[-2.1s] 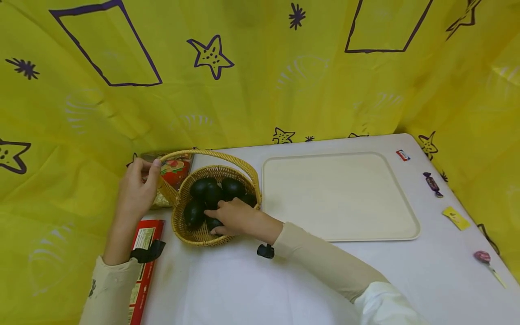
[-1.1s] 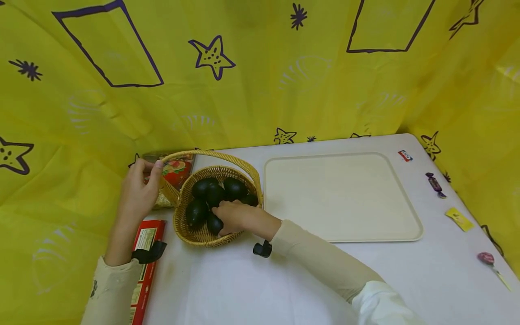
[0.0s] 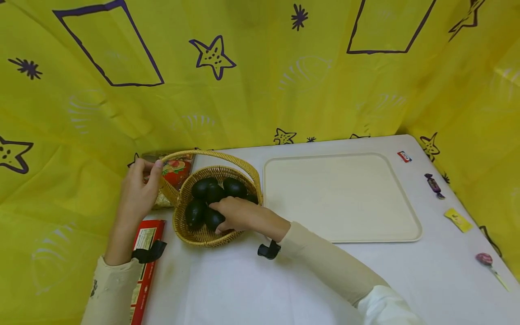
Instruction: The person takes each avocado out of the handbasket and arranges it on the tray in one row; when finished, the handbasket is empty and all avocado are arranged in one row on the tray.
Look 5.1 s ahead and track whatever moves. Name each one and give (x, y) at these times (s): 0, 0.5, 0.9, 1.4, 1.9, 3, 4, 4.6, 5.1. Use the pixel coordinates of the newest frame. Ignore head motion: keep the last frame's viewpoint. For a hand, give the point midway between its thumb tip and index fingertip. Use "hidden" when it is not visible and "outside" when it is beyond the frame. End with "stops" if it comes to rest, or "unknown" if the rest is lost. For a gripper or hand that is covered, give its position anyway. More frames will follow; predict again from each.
dark green avocado: (214, 219) (218, 220) (243, 221) (283, 207) (280, 186) (272, 192) stops
right hand: (216, 220) (219, 220) (247, 223) (286, 208) (284, 186) (274, 194) (273, 197) (242, 219) (208, 216)

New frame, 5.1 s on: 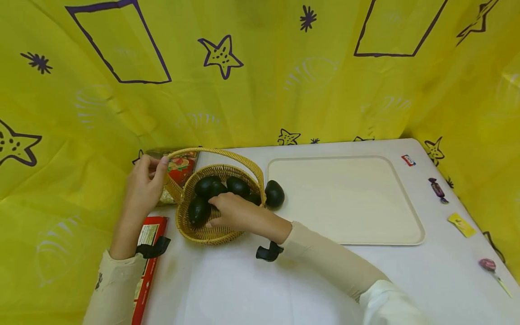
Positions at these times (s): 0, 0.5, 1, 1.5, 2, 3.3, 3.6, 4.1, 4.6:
dark green avocado: (199, 211) (196, 211) (194, 212) (195, 217) (196, 220) (196, 220) (196, 219) (207, 210) (233, 210)
right hand: (211, 214) (205, 214) (203, 209) (203, 208) (209, 219) (203, 223) (204, 225) (211, 211) (237, 210)

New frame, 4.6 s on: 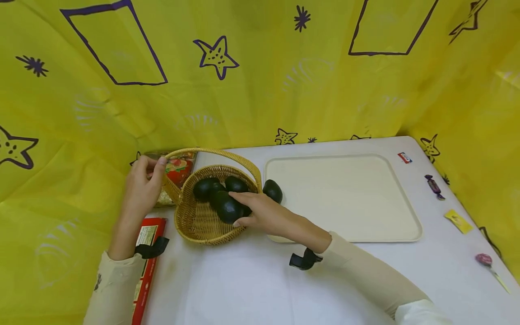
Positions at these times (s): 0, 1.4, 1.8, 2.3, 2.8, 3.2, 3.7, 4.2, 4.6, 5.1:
dark green avocado: (230, 209) (294, 188) (292, 190) (294, 191) (299, 190) (302, 190) (293, 192) stops
right hand: (235, 209) (301, 190) (298, 191) (299, 192) (305, 192) (307, 192) (299, 193) (300, 194) (300, 191) (264, 209)

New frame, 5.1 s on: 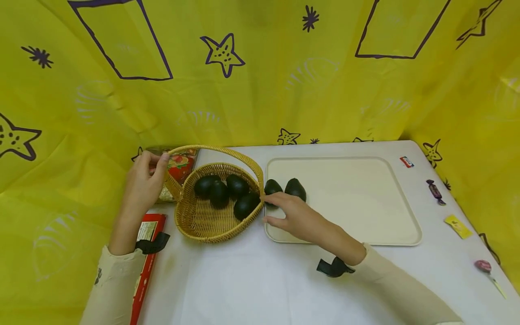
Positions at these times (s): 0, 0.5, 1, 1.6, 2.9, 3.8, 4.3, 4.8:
dark green avocado: (246, 206) hidden hidden (232, 210) (221, 218) (223, 216) (228, 213) (229, 213)
right hand: (266, 209) (236, 214) (240, 214) (233, 209) (220, 216) (224, 219) (232, 214) (231, 212)

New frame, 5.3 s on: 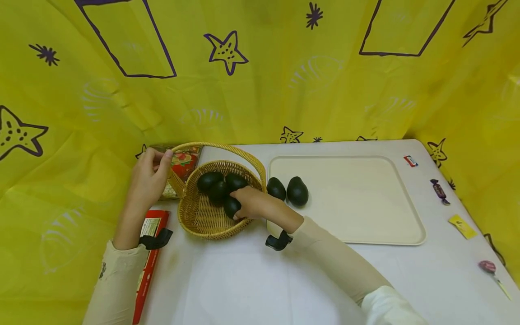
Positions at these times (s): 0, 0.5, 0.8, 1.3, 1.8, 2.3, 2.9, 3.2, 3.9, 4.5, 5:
dark green avocado: (232, 208) (232, 202) (246, 203) (295, 201) (325, 190) (322, 192) stops
dark green avocado: (219, 193) (219, 193) (219, 193) (219, 193) (219, 193) (219, 193) (219, 193) (219, 193) (219, 193) (219, 193) (228, 214)
right hand: (234, 206) (234, 199) (252, 200) (302, 200) (332, 190) (328, 192) (324, 192) (326, 191) (296, 199) (238, 215) (231, 211)

